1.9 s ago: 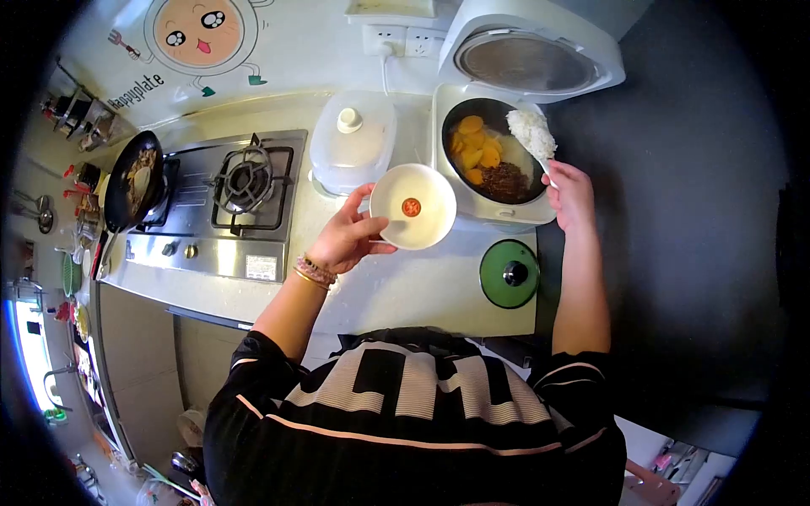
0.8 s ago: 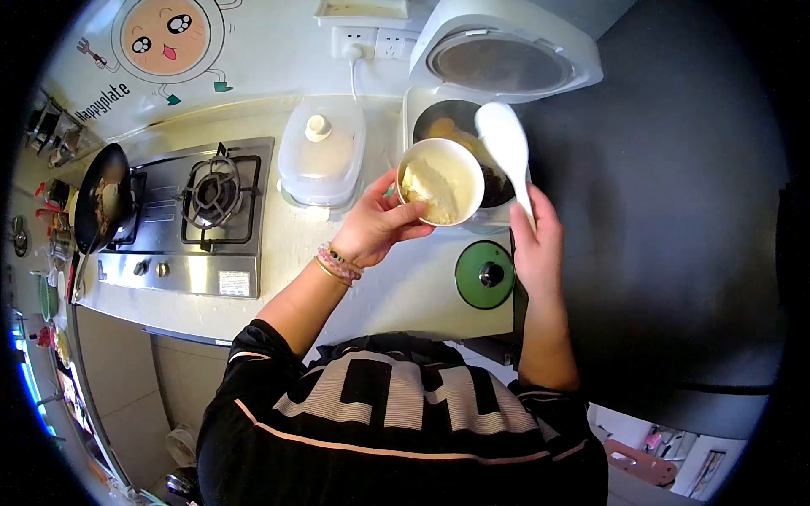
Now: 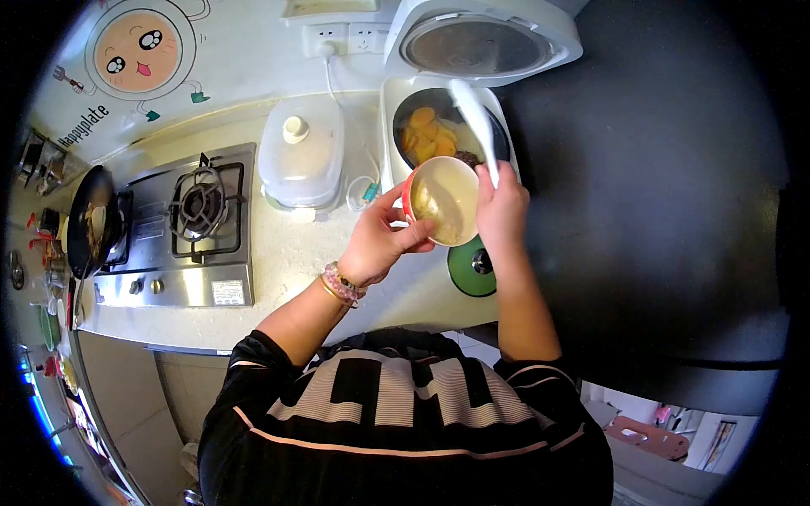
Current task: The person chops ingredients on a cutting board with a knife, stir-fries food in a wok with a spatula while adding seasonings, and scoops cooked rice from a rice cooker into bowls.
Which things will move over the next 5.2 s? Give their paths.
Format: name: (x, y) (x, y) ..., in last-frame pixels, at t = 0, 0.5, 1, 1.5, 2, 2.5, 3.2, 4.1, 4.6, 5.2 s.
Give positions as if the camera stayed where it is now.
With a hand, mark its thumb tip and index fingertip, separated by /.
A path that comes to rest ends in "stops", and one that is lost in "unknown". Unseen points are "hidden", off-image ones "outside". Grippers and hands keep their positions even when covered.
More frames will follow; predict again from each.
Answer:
red and white rice bowl: (444, 201) (391, 213) (368, 204) (386, 181) (417, 185) (369, 226) (319, 267) (334, 255) (393, 182) (360, 221)
white rice paddle: (477, 124) (502, 132) (468, 130) (474, 130) (452, 160) (395, 224) (456, 174) (471, 139) (466, 136) (414, 222)
left hand: (429, 225)/(417, 185) (368, 228)/(372, 209) (356, 234)/(336, 192) (367, 204)/(355, 174) (391, 199)/(387, 181) (350, 248)/(348, 220) (302, 287)/(297, 257) (315, 278)/(311, 248) (373, 206)/(365, 176) (339, 247)/(340, 218)
right hand: (481, 170)/(488, 167) (523, 159)/(525, 149) (483, 137)/(482, 137) (495, 143)/(490, 140) (490, 229)/(489, 199) (451, 273)/(446, 252) (473, 225)/(470, 215) (492, 153)/(491, 155) (498, 187)/(499, 169) (445, 273)/(446, 248)

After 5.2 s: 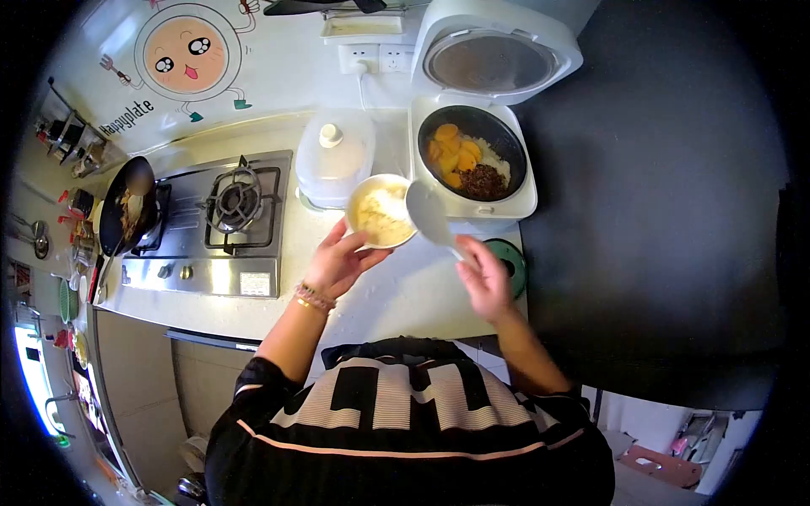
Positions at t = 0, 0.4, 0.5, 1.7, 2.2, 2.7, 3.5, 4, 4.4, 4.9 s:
red and white rice bowl: (382, 211) (306, 280) (304, 282) (333, 292) (344, 296) (349, 298) stops
white rice paddle: (433, 221) (404, 265) stops
white rice cooker lid: (495, 53) (495, 53) (495, 53) (475, 142) stops
translucent steamer lid: (335, 152) (335, 152) (335, 152) (335, 152) (332, 158) (340, 140) (358, 145) (430, 290) (435, 288) (435, 283)
left hand: (363, 235)/(365, 212) (295, 303)/(293, 284) (294, 306)/(292, 286) (323, 312)/(321, 293) (332, 316)/(328, 291) (335, 316)/(332, 295) (284, 265)/(283, 255) (323, 191)/(347, 131) (324, 190)/(360, 136) (328, 189)/(360, 133)
right hand: (459, 264)/(460, 241) (424, 282)/(430, 264) (438, 247)/(447, 225) (479, 212)/(491, 205) (316, 148)/(316, 123) (325, 120)/(331, 111) (358, 150)/(348, 136) (433, 295)/(424, 288) (445, 297)/(437, 289) (444, 292)/(436, 285)

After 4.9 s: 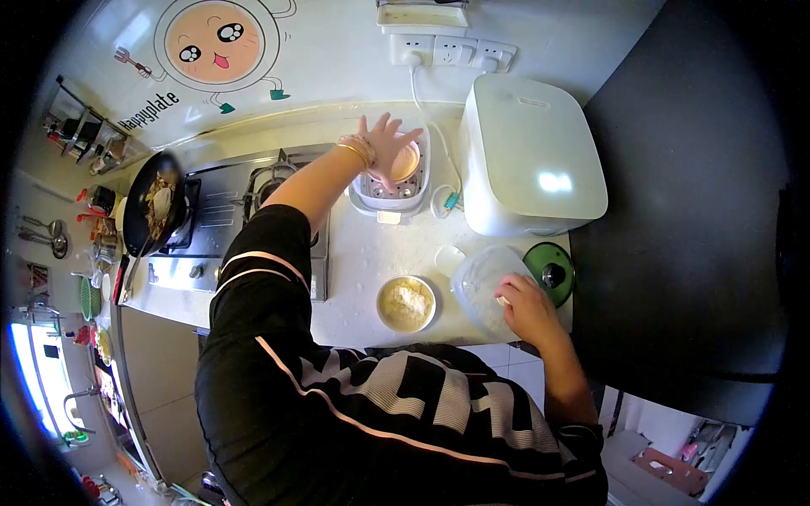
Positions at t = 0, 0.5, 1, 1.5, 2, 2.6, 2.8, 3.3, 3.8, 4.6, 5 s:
translucent steamer lid: (494, 291) (491, 289) (485, 289) (485, 289) (485, 289) (485, 289) (485, 289) (486, 293) (387, 162) (344, 179) (344, 179)
pink bowl of steamed egg: (401, 161) (401, 161) (392, 157) (395, 150) (353, 258) (356, 269) stops
metal spatula: (157, 218) (157, 218) (157, 218) (157, 218) (157, 218) (157, 218) (157, 218) (157, 218) (157, 218) (157, 218) (160, 201)
left hand: (386, 191)/(419, 132) (369, 129)/(362, 127) (361, 165)/(367, 170) (375, 153)/(378, 157) (323, 276)/(326, 278) (335, 290)/(336, 289) (313, 315)/(319, 331) (338, 390)/(343, 402) (278, 420)/(286, 427) (129, 343)/(134, 344) (108, 307)/(106, 304)
right hand: (508, 304)/(501, 296) (498, 297)/(493, 291) (407, 137)/(403, 134) (400, 124)/(401, 123) (364, 239)/(367, 232) (379, 252)/(379, 241) (489, 278)/(494, 257) (487, 293)/(484, 270) (379, 139)/(389, 126) (113, 311)/(119, 290) (133, 230)/(137, 220)

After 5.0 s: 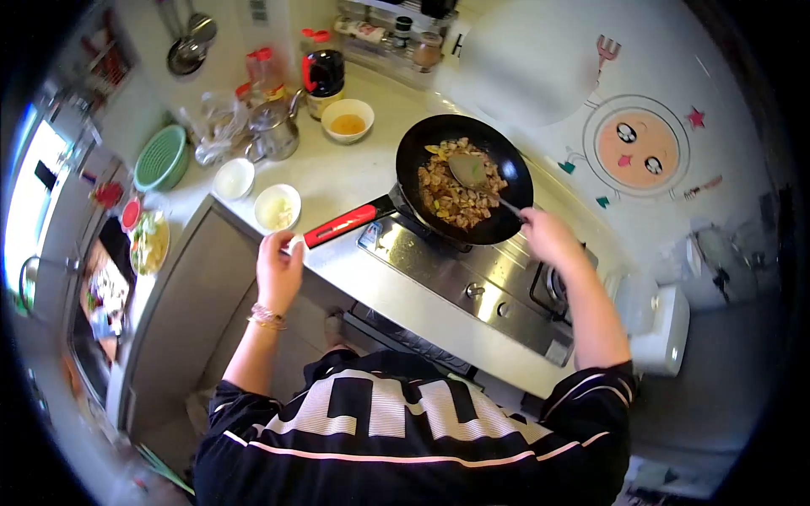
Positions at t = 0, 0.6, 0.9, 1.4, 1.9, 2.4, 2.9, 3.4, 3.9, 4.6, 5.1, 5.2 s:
metal spatula: (487, 188) (489, 184) (489, 225) (483, 229) (496, 210) (498, 180) (504, 215) (480, 219) (498, 171) (503, 186) (493, 184) (505, 181)
left hand: (303, 248)/(294, 236) (344, 239)/(349, 207) (342, 240)/(349, 208) (339, 242)/(345, 207) (339, 242)/(346, 208) (340, 241)/(347, 208) (340, 241)/(348, 208) (340, 241)/(348, 208) (340, 242)/(348, 208) (340, 241)/(346, 207) (353, 237)/(354, 238) (357, 244)/(356, 243)
right hand: (529, 230)/(524, 217) (511, 203)/(510, 199) (533, 223)/(528, 217) (530, 221)/(533, 224) (532, 219)/(530, 217) (530, 187)/(531, 193) (540, 203)/(541, 206) (521, 208)/(518, 203) (522, 177)/(524, 182) (547, 193)/(540, 191) (531, 191)/(529, 196) (538, 192)/(536, 198)

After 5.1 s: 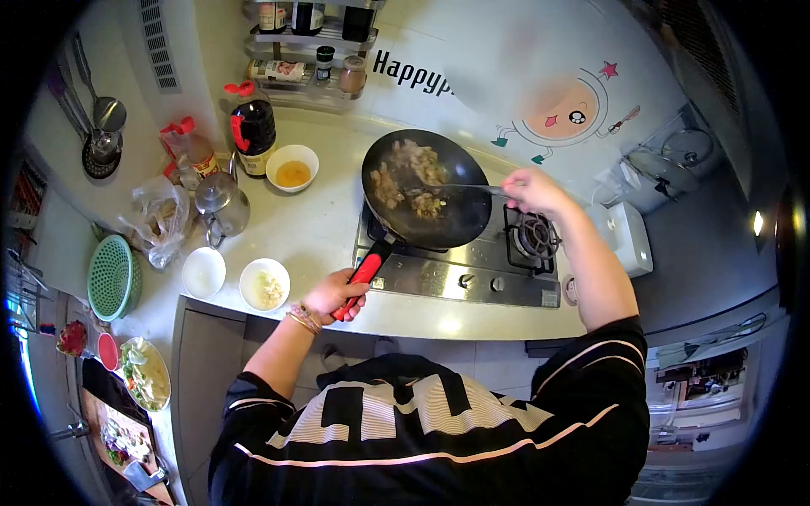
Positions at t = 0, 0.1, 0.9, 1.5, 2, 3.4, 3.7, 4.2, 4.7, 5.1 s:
metal spatula: (458, 187) (467, 181) (482, 209) (453, 176) (459, 186) (457, 204) (481, 215) (509, 205) (470, 188) (464, 222)
left hand: (369, 286)/(366, 285) (376, 290)/(370, 289) (377, 288)/(373, 291) (376, 287)/(373, 292) (375, 287)/(374, 292) (375, 288)/(381, 289) (373, 287)/(383, 287) (382, 292)/(387, 293) (372, 292)/(379, 297) (366, 295)/(373, 299)
right hand: (505, 188)/(503, 192) (509, 186)/(508, 191) (527, 198)/(519, 196) (490, 188)/(490, 189) (503, 185)/(498, 186) (488, 236)/(488, 239) (511, 244)/(508, 245) (535, 195)/(534, 195) (521, 179)/(521, 184) (511, 230)/(510, 229)

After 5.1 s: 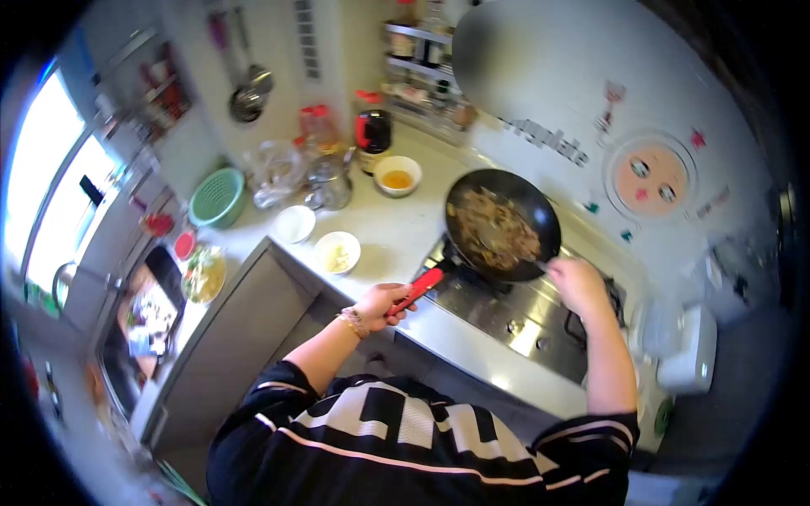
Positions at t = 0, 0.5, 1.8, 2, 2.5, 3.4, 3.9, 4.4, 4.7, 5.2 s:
black wok with red handle: (502, 225) (500, 224) (498, 220) (498, 220) (498, 220) (494, 216) (490, 215) (479, 208) stops
metal spatula: (513, 249) (495, 253) (487, 236) (486, 237) (489, 236) (487, 230) (507, 226) (486, 234) (474, 244) (453, 241)
left hand: (408, 285)/(414, 293) (383, 301)/(387, 303) (380, 103)/(379, 92) (381, 104)/(379, 92) (397, 238)/(407, 238) (408, 256)/(405, 269) (406, 256)/(404, 270) (397, 257)/(401, 271) (371, 266)/(382, 270) (205, 123)/(202, 113)
right hand: (554, 270)/(556, 271) (521, 300)/(524, 297) (490, 313)/(512, 304) (493, 312)/(514, 301) (539, 255)/(539, 255) (519, 244)/(518, 239) (525, 245)/(527, 248) (499, 265)/(503, 264) (476, 284)/(484, 277) (462, 246)/(486, 246)

